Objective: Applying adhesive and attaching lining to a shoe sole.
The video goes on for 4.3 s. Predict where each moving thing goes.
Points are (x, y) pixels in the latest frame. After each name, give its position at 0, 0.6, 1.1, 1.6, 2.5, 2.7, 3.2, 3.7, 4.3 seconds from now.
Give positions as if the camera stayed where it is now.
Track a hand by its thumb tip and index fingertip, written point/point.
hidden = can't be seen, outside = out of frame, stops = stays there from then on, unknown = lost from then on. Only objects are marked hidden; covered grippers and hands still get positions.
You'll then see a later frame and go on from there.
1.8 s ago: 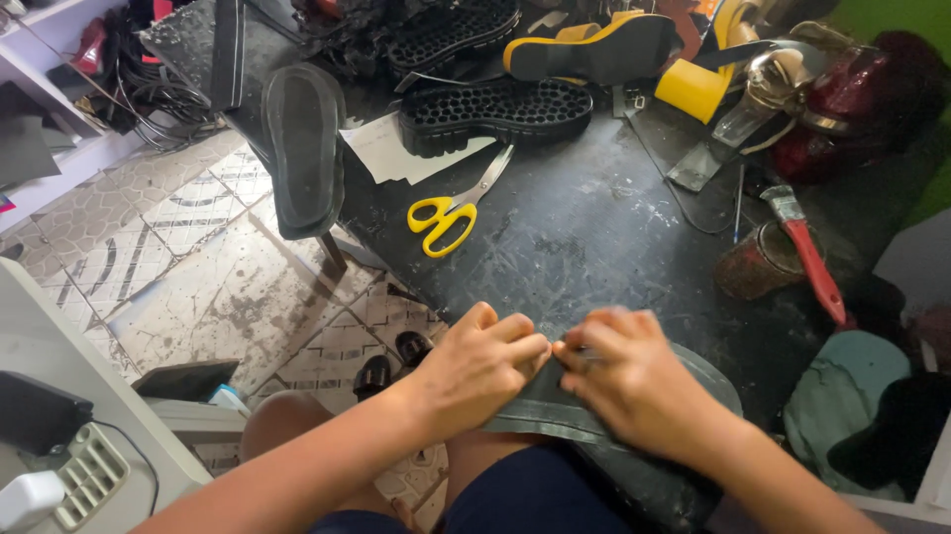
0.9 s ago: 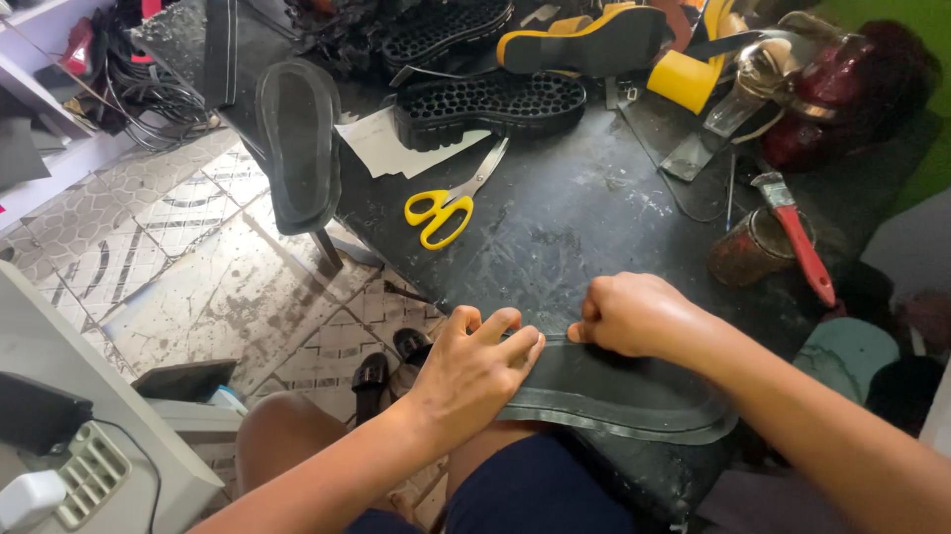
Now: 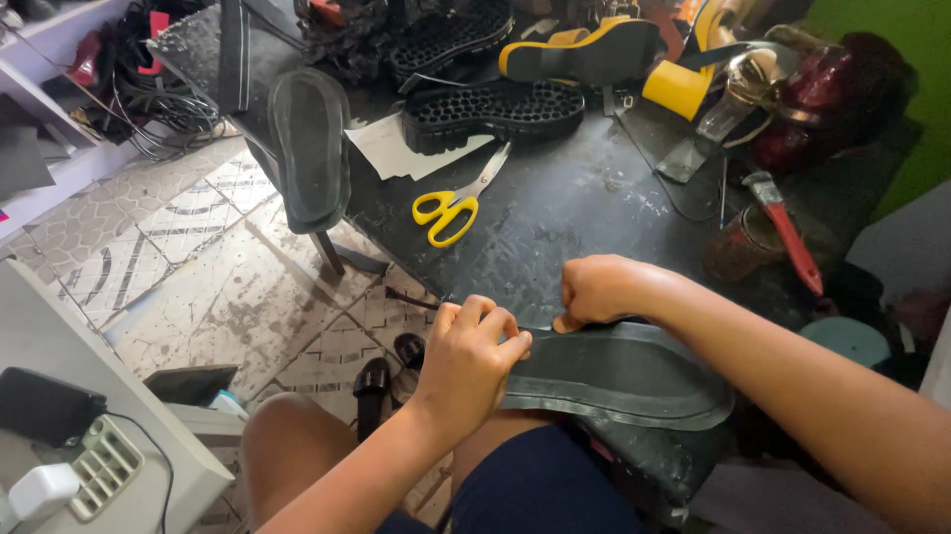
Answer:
left hand: (520, 352)/(525, 343) (502, 329)/(506, 314) (503, 313)/(497, 318) (497, 321)/(491, 324) (494, 330)/(493, 330) (502, 325)/(500, 325) (523, 317)/(521, 313) (525, 329)/(530, 320) (516, 351)/(536, 333)
right hand: (561, 332)/(586, 324) (603, 279)/(619, 285) (536, 330)/(539, 316) (540, 321)/(543, 322) (537, 339)/(530, 324) (540, 335)/(536, 322) (558, 328)/(555, 316) (559, 342)/(544, 325) (603, 306)/(573, 289)

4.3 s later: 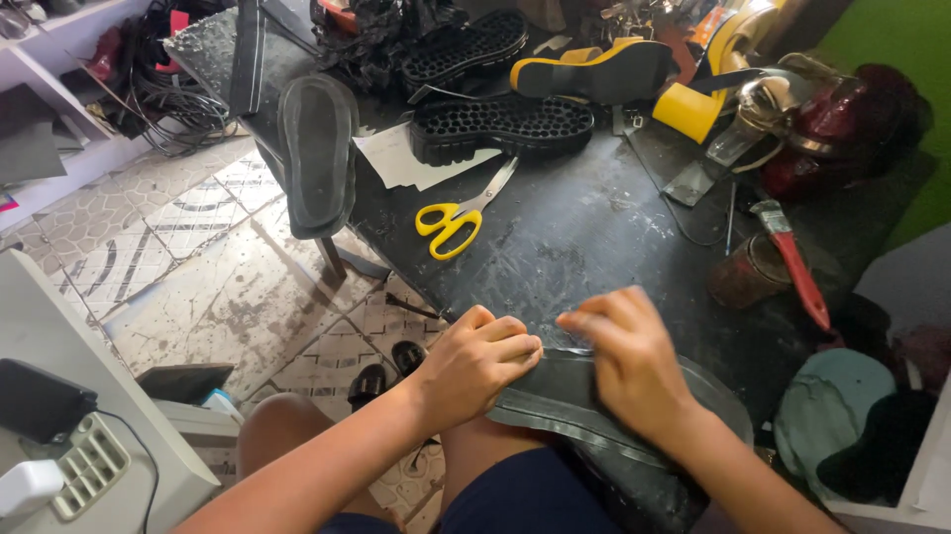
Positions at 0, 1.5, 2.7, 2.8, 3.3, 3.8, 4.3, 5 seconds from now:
black shoe sole with grey-edged lining: (602, 403) (601, 404) (626, 397) stops
red-handled glue brush: (791, 258) (791, 258) outside outside (885, 254) (893, 261) (920, 256) (858, 253)
round glue tin lid: (774, 260) (774, 260) (794, 246) (791, 252) (799, 229) hidden hidden hidden
left hand: (516, 374)/(537, 356) (527, 338)/(527, 326) (804, 273)/(779, 230) (809, 281)/(771, 241) (803, 247)/(780, 235) (846, 216)/(790, 230) (841, 208)/(774, 224) (834, 210)/(771, 227)
right hand: (606, 331)/(577, 314) (837, 372)/(859, 367) outside outside (868, 266)/(876, 252) (891, 279)/(895, 266) (934, 241)/(933, 251) (853, 227)/(857, 242)

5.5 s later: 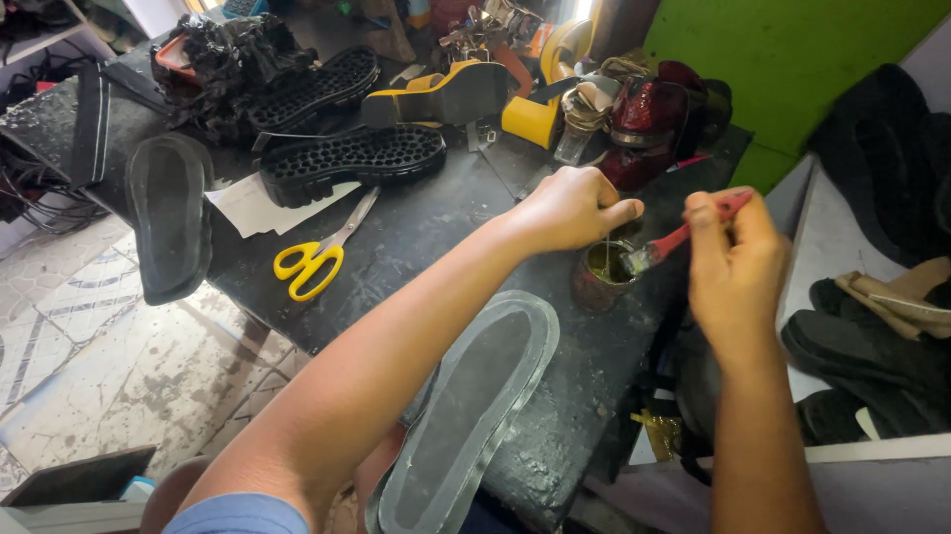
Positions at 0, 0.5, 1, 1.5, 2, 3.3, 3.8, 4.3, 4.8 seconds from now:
black shoe sole with grey-edged lining: (470, 406) (470, 406) (470, 406) (459, 424) (458, 430) (461, 424) (461, 422) (457, 431) (458, 423)
red-handled glue brush: (681, 234) (666, 314) (598, 353) (502, 408) (471, 447) (430, 460) (408, 465) (464, 410) (455, 442)
left hand: (641, 211)/(601, 228) (640, 233)/(597, 242) (587, 246)/(562, 195) (402, 429)/(398, 419) (407, 421)/(409, 418) (398, 437)/(399, 444) stops
right hand: (697, 198)/(698, 212) (697, 278)/(685, 295) (872, 268)/(848, 252) (540, 410)/(531, 385) (493, 448)/(494, 424) (445, 455)/(447, 444) (418, 455)/(422, 443) (492, 380)/(490, 388) (479, 405)/(483, 418)

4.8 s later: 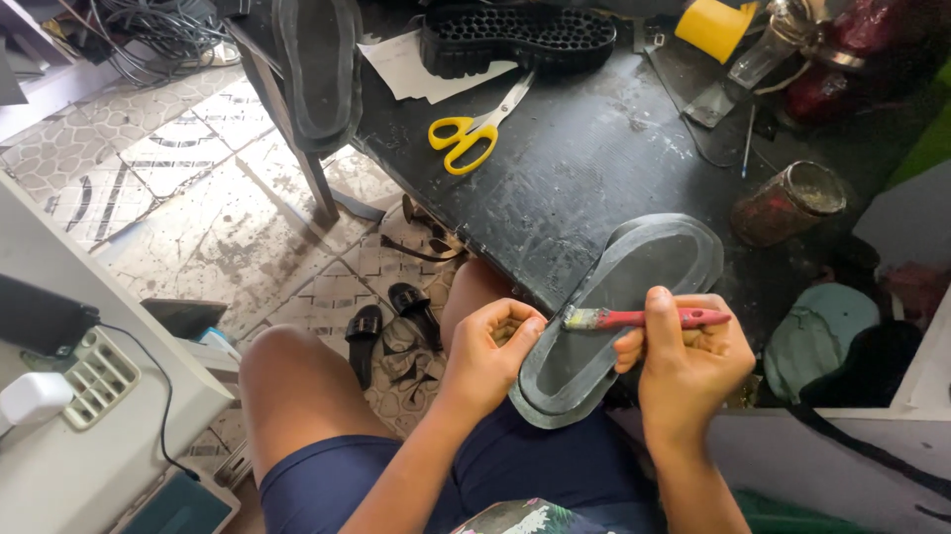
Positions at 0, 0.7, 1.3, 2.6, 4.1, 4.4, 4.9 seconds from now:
black shoe sole with grey-edged lining: (615, 310) (594, 325) (603, 325) (611, 314) (616, 309) stops
red-handled glue brush: (642, 317) (587, 294) (619, 304) (636, 329) (652, 329) (636, 322) (630, 331)
left hand: (539, 322)/(541, 327) (535, 342)/(546, 324) (526, 348)/(549, 328) (527, 345)/(556, 320) (533, 338)/(562, 314) (501, 316)/(560, 318) (477, 312)/(560, 308)
right hand: (658, 291)/(657, 305) (596, 256)/(592, 280) (638, 267)/(633, 280) (665, 308)/(660, 317) (695, 320)/(672, 320) (661, 318)/(642, 317) (660, 320)/(640, 322)

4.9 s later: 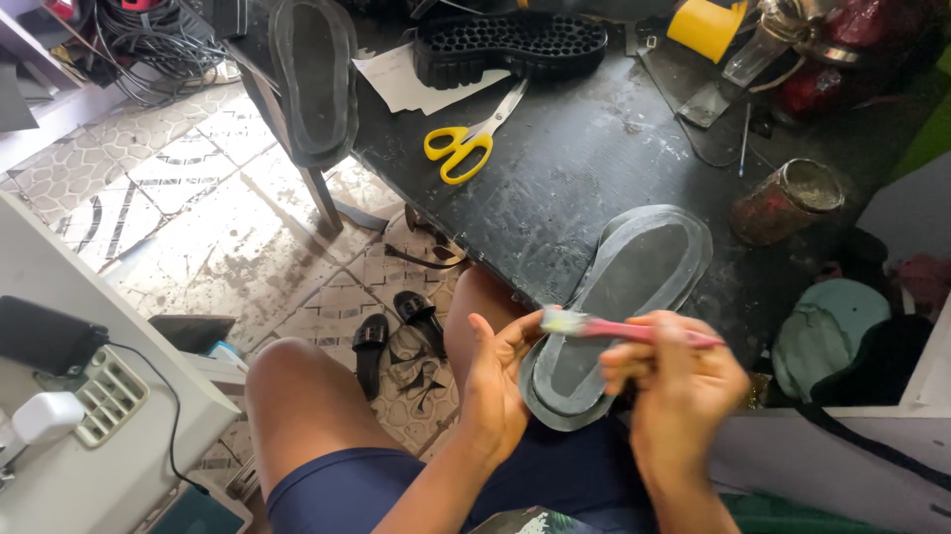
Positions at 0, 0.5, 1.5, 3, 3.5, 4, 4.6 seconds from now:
black shoe sole with grey-edged lining: (615, 309) (613, 309) (604, 291) (600, 305) (619, 288) (642, 273) (642, 273)
red-handled glue brush: (627, 331) (649, 312) (584, 300) (614, 251) (885, 131) outside outside
round glue tin lid: (811, 185) (811, 185) (811, 185) (811, 185) (811, 185) (811, 185) (849, 156)
left hand: (474, 316)/(557, 310) (462, 319)/(538, 303) (490, 336)/(526, 306) (501, 345)/(537, 322) (463, 306)/(542, 296) (764, 159)/(762, 109) (845, 168)/(831, 153)
right hand: (656, 320)/(637, 321) (689, 312)/(663, 308) (600, 285)/(597, 286) (609, 220)/(605, 241) outside/(906, 211) outside outside

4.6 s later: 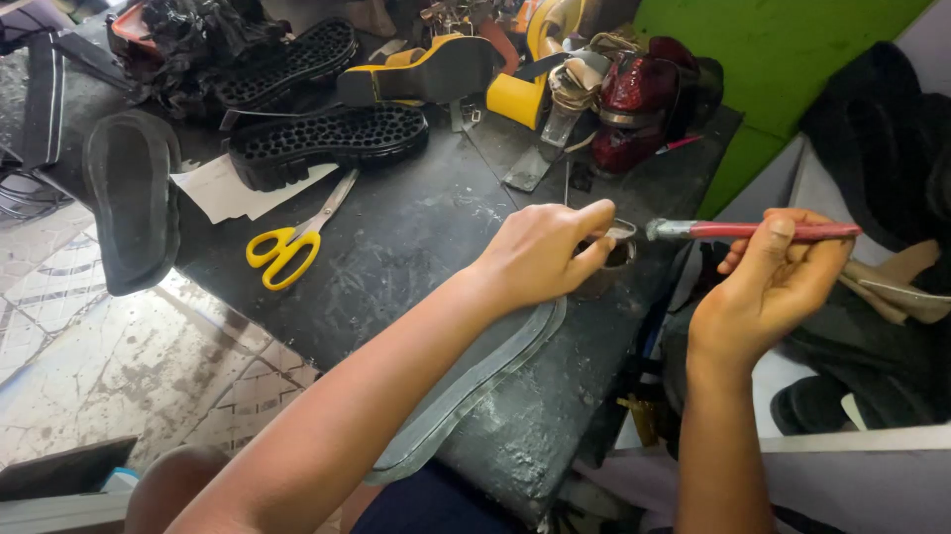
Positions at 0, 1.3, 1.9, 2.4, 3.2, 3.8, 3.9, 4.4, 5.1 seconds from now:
black shoe sole with grey-edged lining: (468, 363) (468, 363) (468, 363) (468, 363) (442, 382) (451, 380) (451, 380) (451, 380) (450, 388)
red-handled glue brush: (747, 230) (689, 219) (801, 131) (623, 235) (347, 397) (339, 396) (325, 415) (320, 405) (326, 397)
round glue tin lid: (615, 230) (611, 215) (607, 240) (601, 262) stops
left hand: (607, 245)/(596, 231) (608, 213)/(593, 210) (600, 254)/(590, 227) (380, 269)/(371, 234) (356, 467)/(364, 422) (366, 481)/(375, 430) (367, 482)/(376, 430) stops
right hand: (780, 219)/(771, 227) (712, 186)/(710, 203) (863, 162)/(815, 166) unknown

